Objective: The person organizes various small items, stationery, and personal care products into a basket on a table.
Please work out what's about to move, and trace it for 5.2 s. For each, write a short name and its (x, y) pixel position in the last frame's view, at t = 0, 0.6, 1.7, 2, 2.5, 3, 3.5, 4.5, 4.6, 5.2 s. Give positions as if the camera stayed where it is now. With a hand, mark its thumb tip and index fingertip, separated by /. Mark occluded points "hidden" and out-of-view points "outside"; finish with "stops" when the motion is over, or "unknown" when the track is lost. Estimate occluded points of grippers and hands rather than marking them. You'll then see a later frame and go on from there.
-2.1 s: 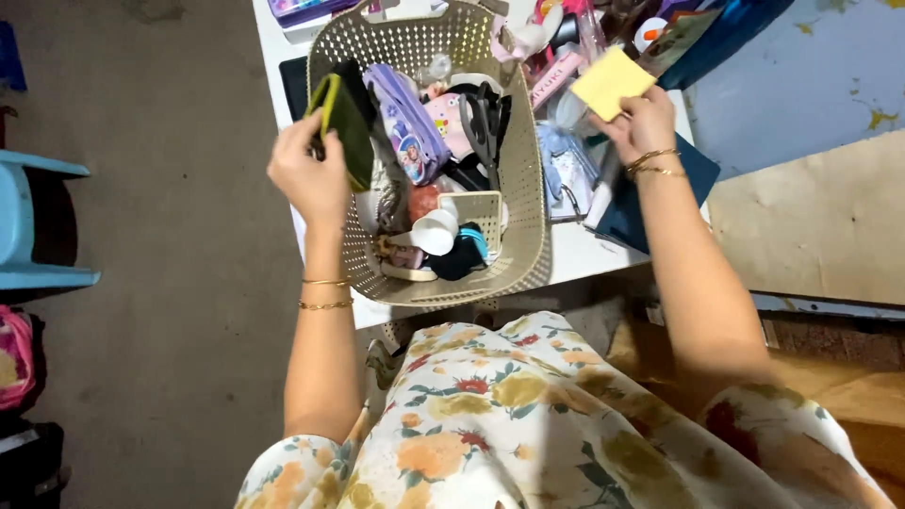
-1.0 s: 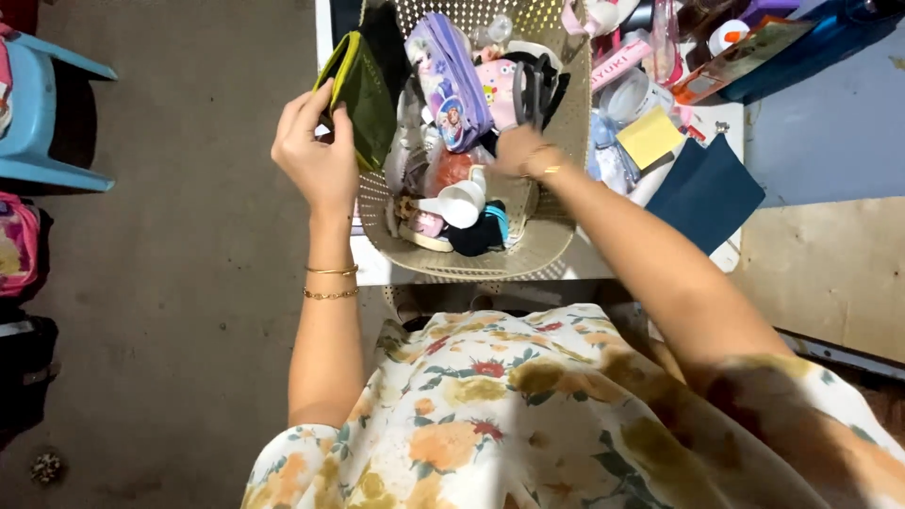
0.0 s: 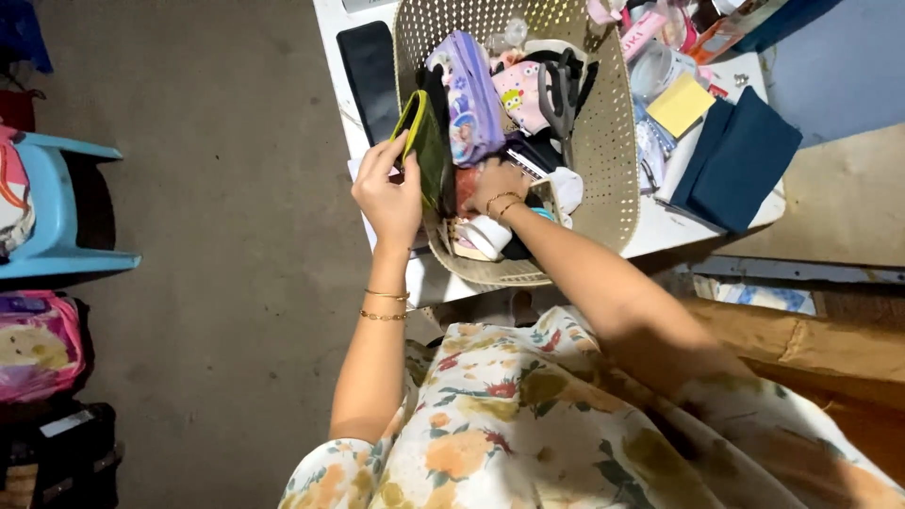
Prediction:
green and black mesh pouch: (430, 144) (416, 77) outside outside outside (656, 91) stops
clear plastic bag with red item: (470, 187) (579, 65) (640, 42) (651, 44) stops
left hand: (408, 152)/(402, 130) (402, 95)/(396, 67) unknown
right hand: (462, 208)/(491, 170) (589, 76)/(592, 42) (644, 26)/(652, 13) (687, 12)/outside (725, 12)/outside (681, 49)/(684, 23) (442, 145)/(432, 126) (591, 134)/(576, 132) (581, 173)/(581, 165) (587, 170)/(584, 170)

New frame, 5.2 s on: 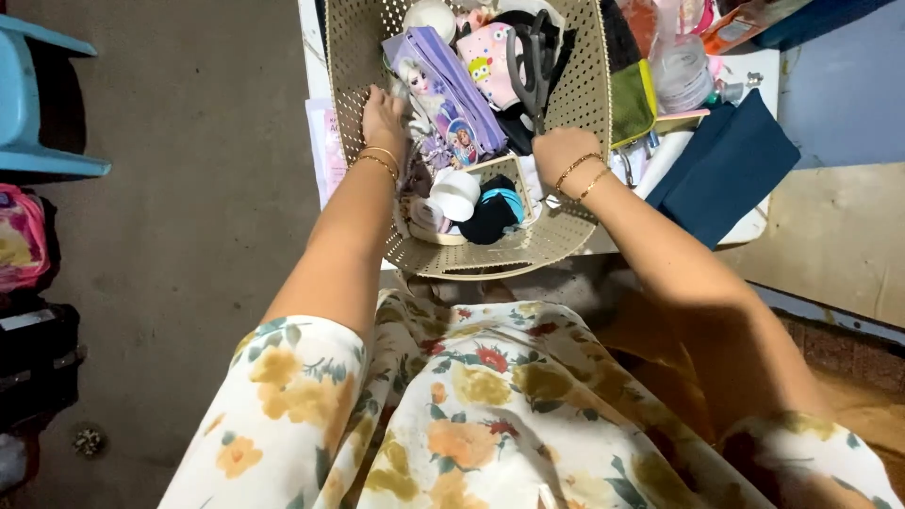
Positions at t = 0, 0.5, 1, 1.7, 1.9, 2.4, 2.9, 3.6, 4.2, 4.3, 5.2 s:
purple Frozen pencil case: (444, 99) (444, 99) (444, 99) (444, 99) (444, 99) (444, 99) (444, 99) (458, 88) (442, 73) (463, 88) (473, 111)
white sheet of paper: (400, 102) (395, 96) (406, 113) (351, 69) (373, 54) (496, 59) outside outside stops
small photo cutout: hidden hidden (498, 150) (451, 123) (480, 104) (540, 197) stops
left hand: (396, 167)/(400, 118) (391, 165)/(395, 126) (388, 90)/(384, 92) (321, 82)/(313, 73) (346, 69)/(338, 58) (460, 64)/(461, 54) (445, 44)/(449, 24) (461, 80)/(432, 45) (426, 106)/(425, 86) (449, 109)/(438, 77) (458, 103)/(455, 96)
right hand: (549, 155)/(548, 154) (550, 149)/(542, 142) (493, 157)/(492, 146) (462, 111)/(462, 106) (498, 93)/(494, 90) (544, 67)/(556, 27) outside outside (529, 79)/(522, 42) (479, 105)/(479, 49) (497, 106)/(500, 69)

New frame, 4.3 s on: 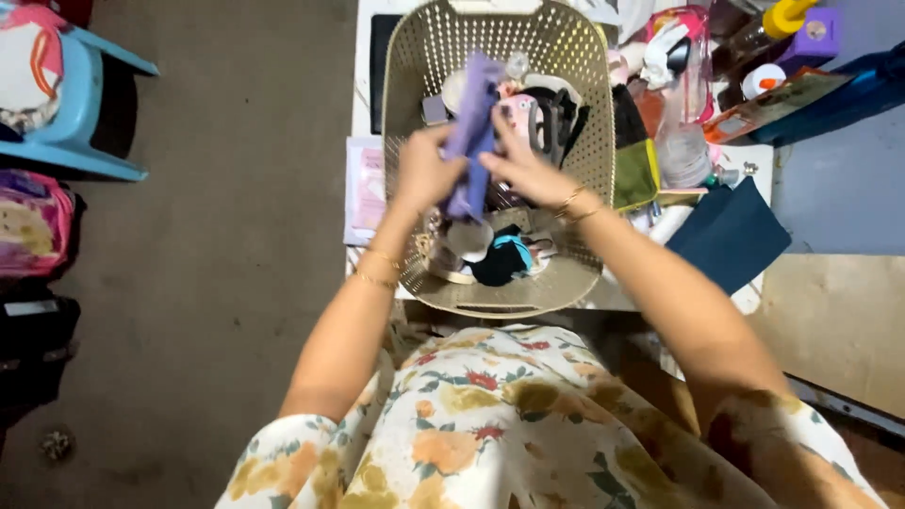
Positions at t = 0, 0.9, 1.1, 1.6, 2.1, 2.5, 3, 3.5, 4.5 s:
purple Frozen pencil case: (472, 137) (476, 159) (456, 152) (436, 188) (434, 187) (461, 182) (443, 230) (401, 205) (765, 250)
left hand: (458, 154)/(452, 126) (466, 149)/(465, 143) (446, 132)/(442, 126) (407, 151)/(418, 157) (414, 153)/(409, 161) (451, 150)/(432, 142) (453, 239)/(449, 210) (382, 225)/(391, 207) (520, 170)/(525, 153)
right hand: (484, 153)/(490, 106) (500, 156)/(506, 126) (485, 201)/(497, 165) (456, 260)/(453, 234) (454, 234)/(449, 219) (467, 237)/(468, 221) (461, 215)/(461, 212) (460, 169)/(461, 168) (730, 264)/(784, 236)

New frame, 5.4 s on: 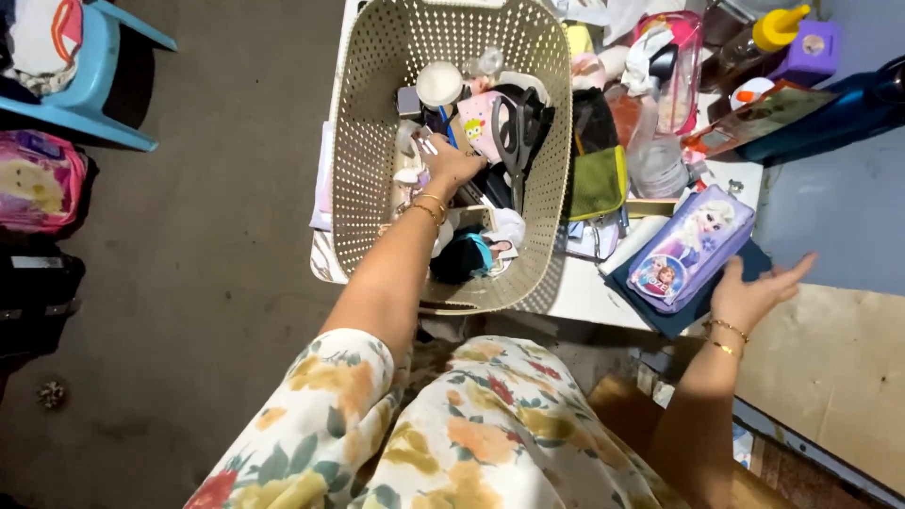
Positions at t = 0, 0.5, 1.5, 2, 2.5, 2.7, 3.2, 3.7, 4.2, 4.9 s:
purple Frozen pencil case: (690, 249) (690, 249) (690, 249) (690, 249) (690, 249) (690, 249) (690, 249) (703, 223) (688, 234) (688, 234)
long flat clear package: (460, 177) (442, 172) (348, 115) (411, 120) (642, 146) (683, 177) (770, 291) (740, 265) (726, 241) (726, 241)
long black case: (491, 184) (491, 184) (448, 165) (525, 174) (690, 158) (705, 190) (777, 279) (745, 243) (758, 236) (652, 198)
gray and black scissors: (515, 141) (515, 141) (515, 141) (515, 141) (515, 141) (515, 141) (515, 141) (515, 141) (515, 141) (502, 156)
dark purple cloth: hidden (441, 146) (441, 146) (508, 72) (495, 87) stops
left hand: (484, 158)/(442, 140) (477, 181)/(438, 184) (386, 92)/(383, 70) (449, 68)/(450, 80) (650, 70)/(672, 88) (693, 111)/(683, 125) (656, 186)/(645, 179) (671, 257)/(671, 232) (507, 117)/(510, 104) (505, 145)/(491, 131)
right hand: (730, 262)/(812, 254) (510, 194)/(513, 196) (448, 189)/(477, 155) (511, 188)/(553, 129) (675, 171)/(683, 133) (679, 197)/(704, 150) (734, 277)/(759, 260) (706, 246)/(743, 229) (715, 236)/(780, 228) (644, 190)/(714, 160)

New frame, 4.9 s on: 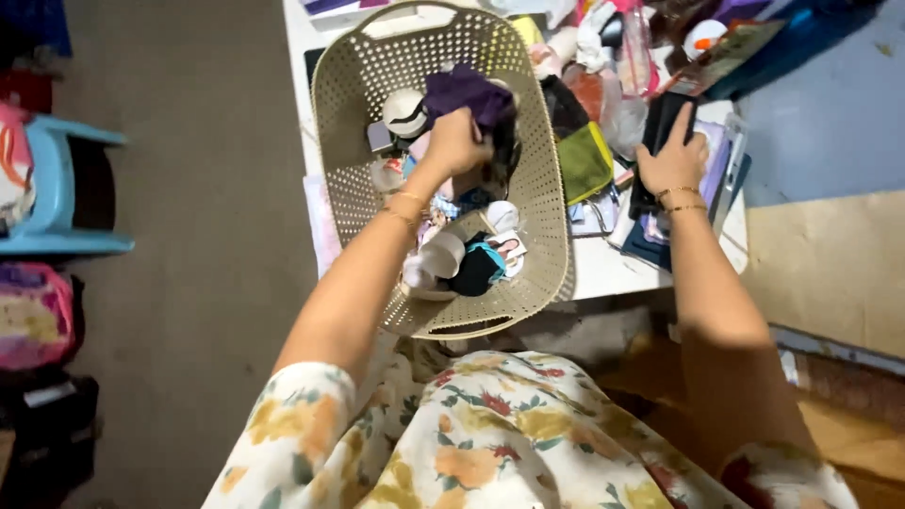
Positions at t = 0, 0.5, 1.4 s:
long black case: (659, 153) (715, 177) (715, 177)
gray and black scissors: (492, 153) (474, 59) (720, 143)
left hand: (491, 141)/(473, 131) (455, 49)/(445, 16) (556, 58)/(548, 43)
right hand: (636, 146)/(697, 98) (623, 100)/(654, 59) (702, 177)/(723, 157)

